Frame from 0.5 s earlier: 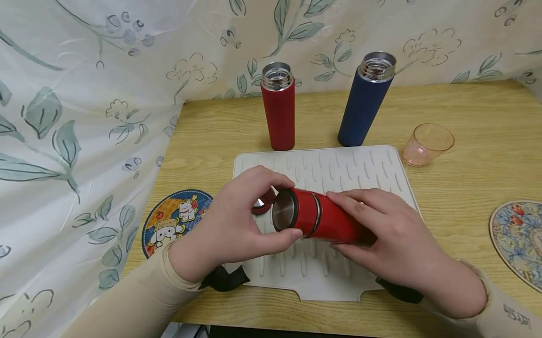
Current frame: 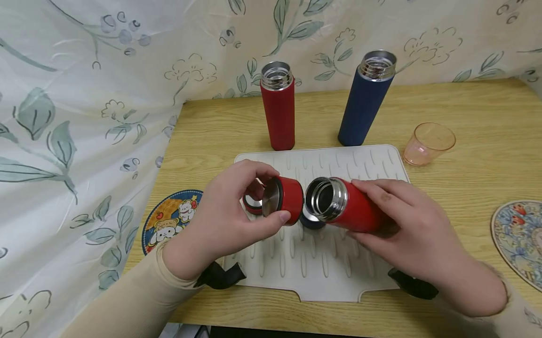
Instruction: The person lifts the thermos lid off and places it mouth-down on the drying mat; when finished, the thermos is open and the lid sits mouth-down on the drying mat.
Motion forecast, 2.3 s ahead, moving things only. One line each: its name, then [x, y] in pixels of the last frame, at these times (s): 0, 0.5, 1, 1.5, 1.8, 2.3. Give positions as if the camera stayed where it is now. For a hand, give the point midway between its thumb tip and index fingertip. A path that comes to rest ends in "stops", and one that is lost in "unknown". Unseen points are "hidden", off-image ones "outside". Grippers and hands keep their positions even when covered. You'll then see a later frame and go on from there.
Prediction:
large glossy red thermos body: [352, 206] [446, 172] [484, 165] [474, 172] [475, 171] hidden
large red lid with black-rimmed steel top: [283, 200] [278, 214] [277, 230] [279, 231] [279, 231] hidden
left hand: [285, 197] [287, 216] [285, 231] [289, 234] [290, 234] unknown
right hand: [352, 211] [453, 165] [508, 159] [502, 169] [501, 168] unknown

